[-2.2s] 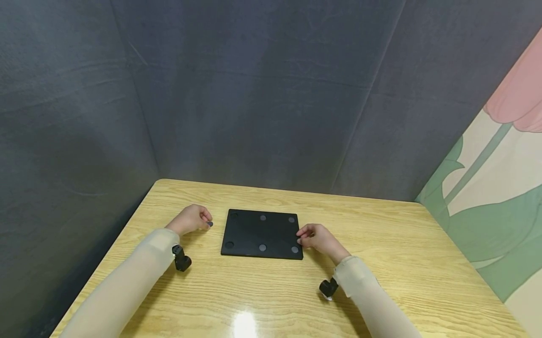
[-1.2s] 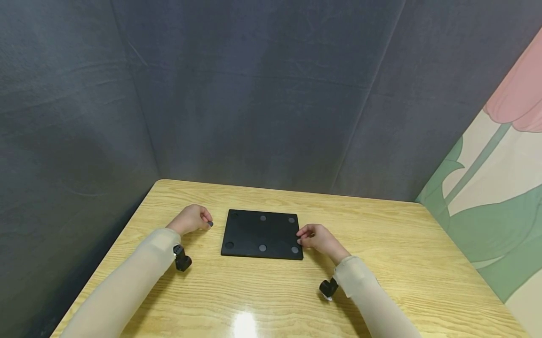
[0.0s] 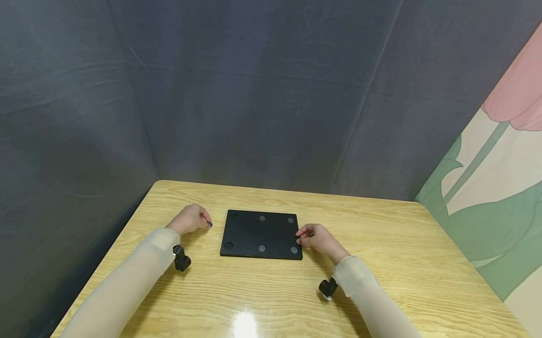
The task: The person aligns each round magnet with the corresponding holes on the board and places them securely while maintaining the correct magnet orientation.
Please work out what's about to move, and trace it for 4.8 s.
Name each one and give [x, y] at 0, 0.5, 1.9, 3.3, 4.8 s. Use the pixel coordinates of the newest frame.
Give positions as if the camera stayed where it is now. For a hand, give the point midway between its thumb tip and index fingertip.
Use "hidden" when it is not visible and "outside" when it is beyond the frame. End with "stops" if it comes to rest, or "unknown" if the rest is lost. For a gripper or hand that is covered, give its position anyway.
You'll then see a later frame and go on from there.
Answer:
round dark gray magnet: [209, 223] [211, 223] [229, 229] [230, 241] [229, 244]
left hand: [216, 226] [218, 225] [235, 230] [236, 242] [235, 245]

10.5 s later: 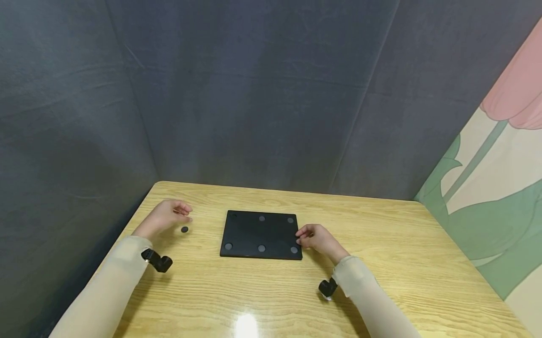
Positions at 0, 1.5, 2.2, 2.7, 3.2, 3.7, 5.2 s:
left hand: [198, 215] [193, 230] stops

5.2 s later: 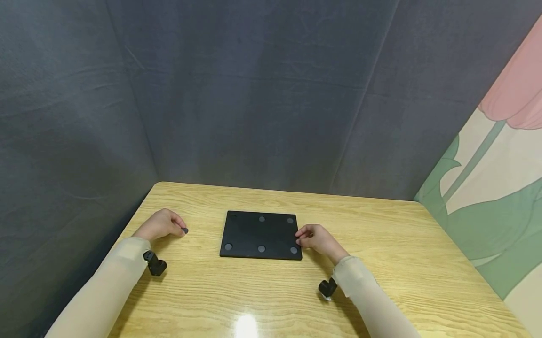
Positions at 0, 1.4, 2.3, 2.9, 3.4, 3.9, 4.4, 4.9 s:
round dark gray magnet: [185, 231] [205, 214] [228, 208] [232, 209] [233, 209] [232, 214] stops
left hand: [190, 233] [210, 216] [233, 209] [237, 210] [238, 210] [239, 213] stops

